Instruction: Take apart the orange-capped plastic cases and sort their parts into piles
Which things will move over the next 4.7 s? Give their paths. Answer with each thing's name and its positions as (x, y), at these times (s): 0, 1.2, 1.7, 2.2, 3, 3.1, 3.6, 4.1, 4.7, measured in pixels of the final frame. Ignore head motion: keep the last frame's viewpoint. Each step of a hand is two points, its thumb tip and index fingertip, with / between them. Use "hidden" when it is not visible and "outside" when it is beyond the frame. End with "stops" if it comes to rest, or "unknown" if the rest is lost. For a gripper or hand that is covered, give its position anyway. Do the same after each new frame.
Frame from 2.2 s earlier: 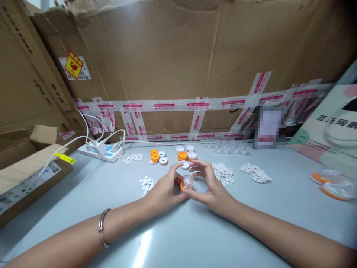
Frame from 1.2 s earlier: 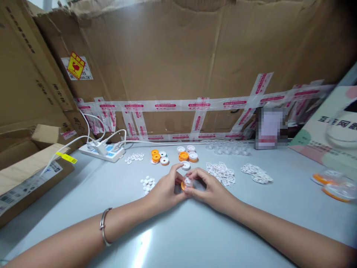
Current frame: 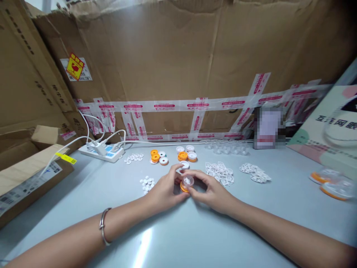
clear plastic cup: (189, 179) (211, 147) (209, 150) stops
orange cap: (185, 188) (184, 189) (184, 189) (186, 194) stops
white basket stem: hidden (186, 183) (186, 184) (195, 169) (183, 175) (184, 176) (186, 182) (187, 183) (182, 175)
white perforated basket lid: hidden hidden hidden (196, 168) (183, 175) (184, 176) (186, 182) (187, 184) (188, 177)
left hand: (188, 194)/(186, 168) (187, 197)/(185, 169) (189, 196)/(187, 173) (193, 210)/(188, 180) (183, 180)/(186, 174) (184, 181)/(187, 174) (183, 184)/(188, 181) (184, 185)/(190, 182) (181, 179)/(185, 173)
right hand: (186, 189)/(182, 178) (207, 146)/(208, 142) (189, 185)/(179, 188) (193, 170)/(193, 163) (186, 175)/(185, 176) (186, 175)/(185, 176) (185, 179)/(181, 179) (184, 184)/(182, 181) (189, 173)/(185, 172)

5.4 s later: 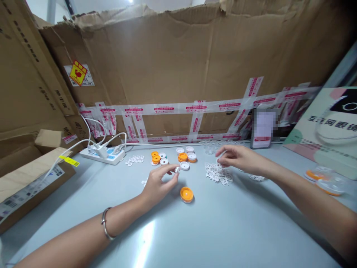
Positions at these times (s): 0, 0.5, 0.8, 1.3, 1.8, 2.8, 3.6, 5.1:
white basket stem: (177, 170) (180, 171) (184, 175) (185, 176) (187, 180) (185, 176) stops
white perforated basket lid: (177, 170) (180, 171) (185, 176) (185, 176) (188, 181) (187, 178) (191, 180) hidden
left hand: (177, 174)/(182, 168) (177, 173)/(180, 166) (182, 177)/(183, 177) (185, 182)/(187, 174) (184, 183)/(190, 179) (183, 181)/(186, 176) (185, 183)/(188, 178) (184, 181)/(188, 174)
right hand: (217, 161)/(215, 159) (209, 163)/(208, 165) (188, 178)/(182, 177) (186, 178)/(186, 177) (186, 178)/(184, 178) (187, 176)/(185, 174) (189, 177)/(193, 180) (205, 160)/(208, 164)

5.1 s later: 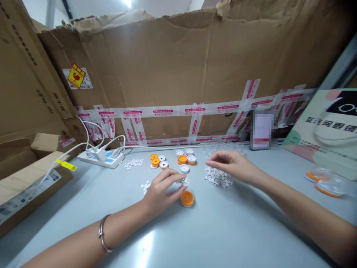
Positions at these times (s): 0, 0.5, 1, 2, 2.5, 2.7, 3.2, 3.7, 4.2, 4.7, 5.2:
orange cap: (187, 198) (187, 198) (187, 198) (191, 176) (193, 168) stops
white basket stem: (185, 182) (210, 158) (247, 167) hidden hidden hidden hidden hidden hidden hidden hidden
small white gear: hidden hidden hidden hidden hidden hidden hidden hidden (183, 198) (156, 182) (151, 184)
left hand: (184, 186)/(188, 178) (186, 192)/(189, 177) (182, 190)/(187, 182) (186, 207)/(185, 195) (186, 207)/(185, 195) (189, 209)/(185, 195) (188, 206)/(187, 192) (185, 198)/(187, 197) (182, 199)/(183, 201) (152, 181)/(153, 185) (149, 181)/(149, 187)
right hand: (205, 163)/(208, 167) (212, 161)/(210, 160) (249, 166)/(249, 169) (193, 180)/(188, 174) (193, 171)/(196, 166) (192, 169)/(195, 163) (185, 208)/(188, 196) (187, 209)/(186, 198) (186, 210)/(185, 199) (188, 209)/(186, 199) (188, 206)/(186, 197)

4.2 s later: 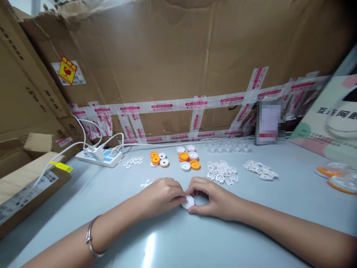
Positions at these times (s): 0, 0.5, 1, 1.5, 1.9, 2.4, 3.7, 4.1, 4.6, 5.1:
small white gear: (185, 199) (155, 183) (150, 185) hidden hidden hidden hidden hidden hidden hidden
left hand: (184, 200)/(184, 202) (151, 181)/(153, 186) (148, 182)/(147, 188) (187, 200)/(190, 201) (190, 198)/(187, 201) (179, 184)/(179, 187) (185, 194)/(181, 197) (185, 194)/(182, 198) (187, 194)/(184, 197) (185, 191)/(184, 194)
right hand: (189, 213)/(187, 200) (190, 211)/(188, 200) (191, 208)/(188, 198) (190, 207)/(190, 201) (188, 208)/(192, 204) (189, 209)/(186, 198) (189, 204)/(184, 197) stops

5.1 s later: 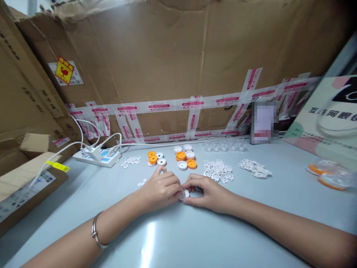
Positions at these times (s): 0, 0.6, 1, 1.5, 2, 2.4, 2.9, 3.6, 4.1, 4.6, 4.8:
round white cap base: (185, 194) (183, 194) (183, 195) (187, 190) (161, 159) stops
small white disc: hidden hidden hidden hidden (182, 196) (182, 196) (158, 175) (134, 153) (129, 163) hidden hidden
orange cap: (315, 170) (315, 170) (315, 170) (315, 170) (315, 170) (315, 170) (289, 153) (265, 138) (200, 181) (186, 192) (182, 190)
clear plastic cup: (326, 166) (326, 166) (326, 166) (326, 166) (326, 166) (326, 166) (301, 150) (276, 135) (207, 176) (193, 186) (187, 183)
white lens basket assembly: hidden hidden hidden hidden hidden hidden hidden hidden (208, 175) (193, 184) (187, 183)
left hand: (181, 189)/(179, 192) (128, 176)/(128, 179) (121, 178)/(120, 182) (176, 191)/(183, 192) (159, 163)/(161, 164) (166, 168)/(169, 167) (181, 201)/(188, 201) (135, 155)/(138, 156) (125, 167)/(130, 168) (139, 160)/(142, 162) (171, 187)/(174, 174)
right hand: (184, 202)/(181, 194) (186, 202)/(180, 194) (186, 204)/(181, 195) (186, 199)/(184, 189) (191, 177)/(185, 171) (200, 166)/(193, 163) unknown

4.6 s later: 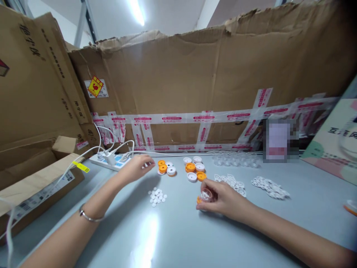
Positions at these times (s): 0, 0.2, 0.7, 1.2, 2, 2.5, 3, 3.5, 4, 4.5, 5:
orange cap: (200, 202) (196, 199) (193, 198) (193, 200) (192, 201) (193, 202) (194, 202) (195, 204) (192, 203) (199, 213) (200, 214)
clear plastic cup: (207, 196) (200, 193) (197, 194) (197, 193) (197, 189) (272, 154) (264, 165) (260, 166) (254, 167) stops
white lens basket assembly: (206, 196) (200, 194) (197, 197) (195, 197) (195, 197) (194, 197) (195, 196) (195, 198) (196, 199) (209, 177) (195, 188)
left hand: (154, 166)/(156, 169) (184, 196)/(186, 183) (201, 212)/(199, 192) (199, 210)/(197, 182) (200, 215)/(195, 183) (200, 215)/(195, 186) (200, 215)/(195, 186) (205, 222)/(196, 186) (203, 215)/(198, 190) (211, 238)/(202, 202) (194, 193)/(197, 182)
right hand: (198, 206)/(209, 198) (192, 207)/(205, 195) (190, 205)/(199, 198) (195, 201)/(190, 187) (196, 197)/(191, 188) (266, 157)/(273, 156) (261, 170)/(263, 162) (230, 158)/(241, 160) (196, 204)/(194, 205) (207, 178)/(204, 171) (198, 192)/(197, 185)

